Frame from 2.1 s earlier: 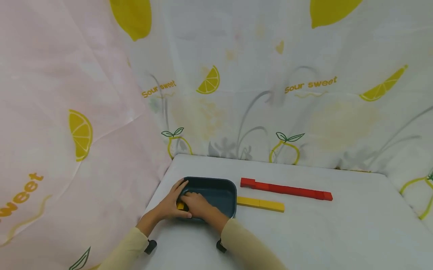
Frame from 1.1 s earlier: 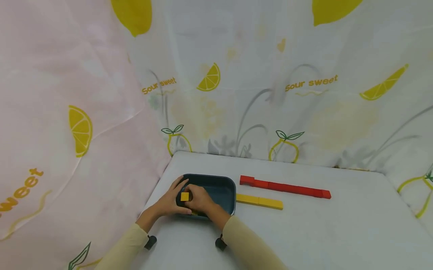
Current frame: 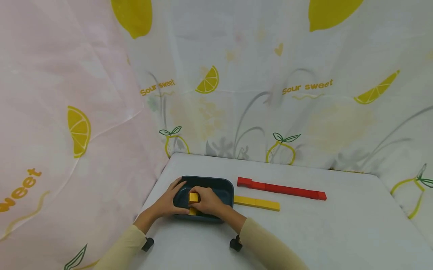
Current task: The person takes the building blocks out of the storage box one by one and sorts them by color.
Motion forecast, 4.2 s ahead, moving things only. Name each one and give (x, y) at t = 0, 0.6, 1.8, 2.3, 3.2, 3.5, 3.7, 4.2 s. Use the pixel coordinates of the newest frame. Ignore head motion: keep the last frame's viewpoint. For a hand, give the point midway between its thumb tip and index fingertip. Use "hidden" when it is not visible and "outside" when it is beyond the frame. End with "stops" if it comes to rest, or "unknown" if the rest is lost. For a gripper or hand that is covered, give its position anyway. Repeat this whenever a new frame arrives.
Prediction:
yellow cube block: (194, 197) (209, 194) (263, 194) (285, 200) (286, 205) stops
right hand: (185, 200) (200, 198) (254, 198) (277, 202) (278, 208) stops

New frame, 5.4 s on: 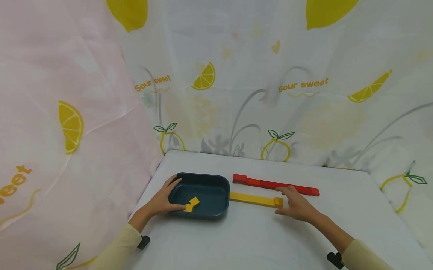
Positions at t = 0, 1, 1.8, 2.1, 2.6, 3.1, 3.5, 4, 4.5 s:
yellow cube block: (189, 208) (189, 208) (186, 209) (186, 203) (187, 198) (191, 196) (192, 195) (199, 195) (228, 194)
right hand: (269, 201) (183, 206) (180, 211) (181, 206) (182, 200) (183, 197) (184, 197) (189, 198) (218, 198)

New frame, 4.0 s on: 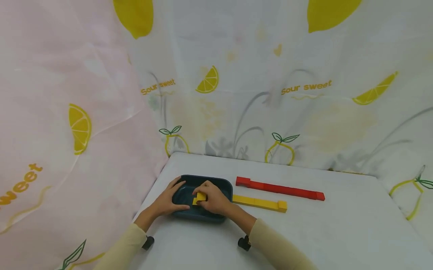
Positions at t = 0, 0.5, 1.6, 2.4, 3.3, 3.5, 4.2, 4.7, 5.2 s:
yellow cube block: (202, 197) (231, 196) (295, 200) (293, 206) stops
right hand: (192, 200) (220, 200) (286, 203) (284, 210) (281, 209) (281, 209) (251, 207) (189, 201) (191, 209)

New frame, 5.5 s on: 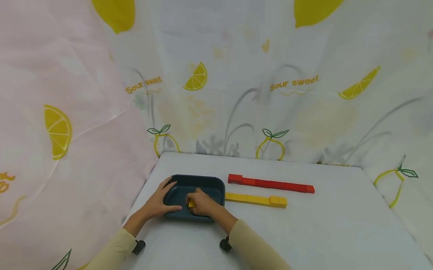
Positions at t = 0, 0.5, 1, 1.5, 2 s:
right hand: (184, 209) (180, 205) (180, 203) (189, 200) unknown

